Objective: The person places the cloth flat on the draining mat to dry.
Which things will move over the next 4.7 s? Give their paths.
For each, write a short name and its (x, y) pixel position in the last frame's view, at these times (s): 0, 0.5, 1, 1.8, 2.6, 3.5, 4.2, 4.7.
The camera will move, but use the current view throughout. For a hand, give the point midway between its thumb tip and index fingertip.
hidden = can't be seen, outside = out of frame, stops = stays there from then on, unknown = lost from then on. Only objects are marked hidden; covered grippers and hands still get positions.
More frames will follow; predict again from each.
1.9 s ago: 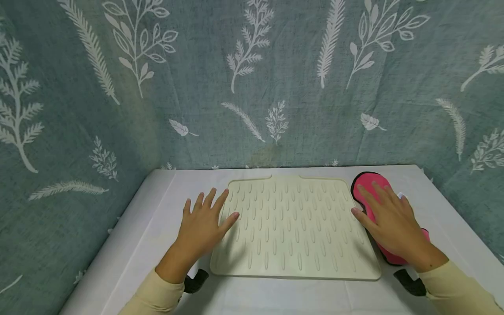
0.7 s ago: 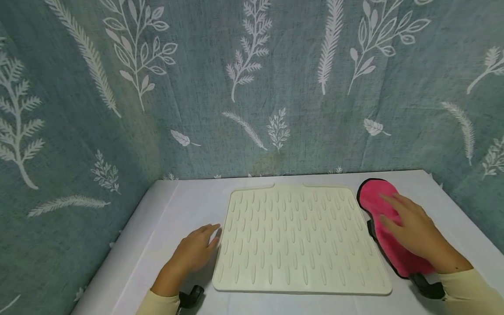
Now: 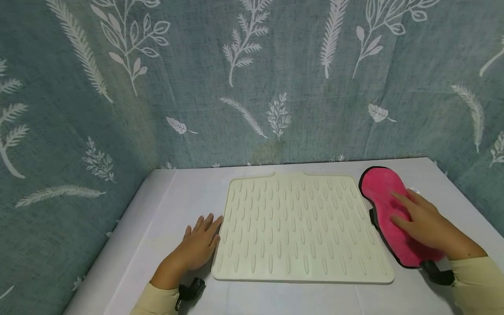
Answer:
pink cloth with black trim: (396, 216) (396, 216) (396, 216) (400, 216) (407, 218) (412, 215) stops
right hand: (382, 204) (379, 212) (375, 214) (373, 218) (373, 221) (374, 206) (370, 203) (364, 202)

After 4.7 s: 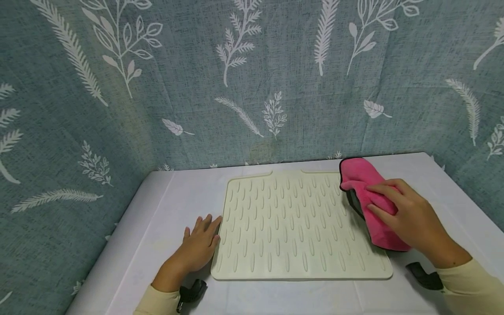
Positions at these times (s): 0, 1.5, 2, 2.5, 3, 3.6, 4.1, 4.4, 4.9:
pink cloth with black trim: (372, 206) (341, 212) (321, 213) (308, 214) (307, 220) (306, 225) stops
right hand: (361, 199) (332, 213) (308, 211) (293, 210) (293, 215) (294, 225) (294, 227) (295, 226) (303, 215)

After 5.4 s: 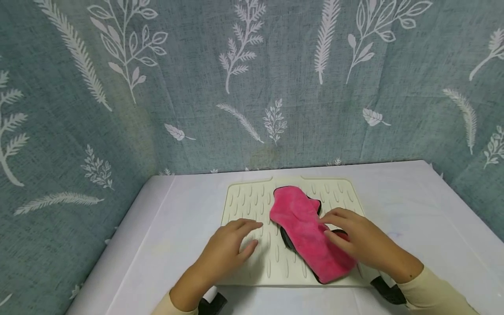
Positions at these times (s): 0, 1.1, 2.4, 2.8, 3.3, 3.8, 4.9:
pink cloth with black trim: (307, 234) (305, 233) (306, 232) (305, 229) (302, 227) (301, 228) (300, 218)
left hand: (255, 232) (292, 257) (294, 256) (292, 244) (279, 234) (277, 233) (284, 233)
right hand: (315, 229) (314, 241) (314, 240) (311, 234) (311, 246) (312, 251) (310, 236)

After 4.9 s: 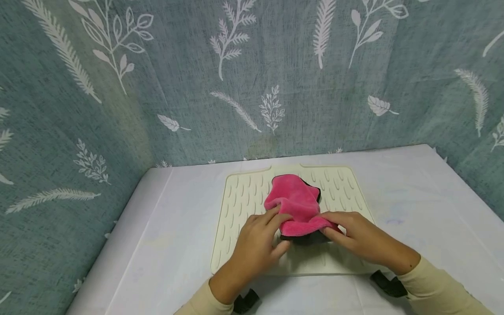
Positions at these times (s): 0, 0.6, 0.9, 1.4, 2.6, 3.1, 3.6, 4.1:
pink cloth with black trim: (298, 210) (301, 205) (300, 206) (301, 205) (299, 225) (300, 230) (301, 230) (294, 225)
left hand: (283, 225) (271, 211) (259, 212) (249, 210) (262, 224) (260, 245) (260, 245) (247, 236)
right hand: (309, 228) (319, 214) (323, 214) (324, 217) (330, 229) (334, 245) (348, 241) (339, 241)

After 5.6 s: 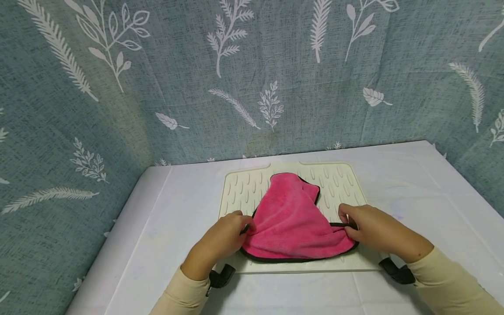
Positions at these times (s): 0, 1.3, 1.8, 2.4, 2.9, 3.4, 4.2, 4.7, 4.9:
pink cloth with black trim: (292, 223) (293, 223) (291, 223) (292, 222) (296, 220) stops
left hand: (245, 232) (255, 191) (258, 195) (257, 204) stops
right hand: (338, 227) (317, 193) (313, 195) (309, 191) (315, 177) (319, 164) (330, 191) (335, 193) (332, 195)

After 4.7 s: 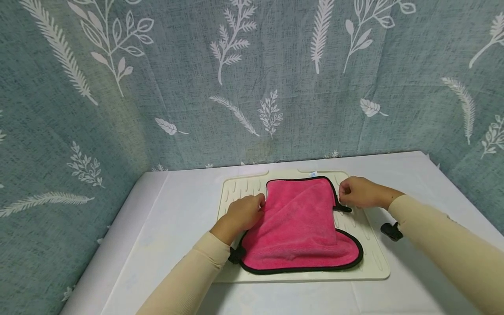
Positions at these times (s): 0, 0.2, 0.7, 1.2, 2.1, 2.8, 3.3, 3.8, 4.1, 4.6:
left hand: (257, 210) (256, 209) (256, 210) (257, 209) (256, 209) (257, 210) (257, 211) (262, 185) (264, 187) (263, 190)
right hand: (334, 200) (331, 202) (328, 202) (336, 178) (339, 171) (327, 201) (320, 223) (323, 223) (323, 226) (323, 228)

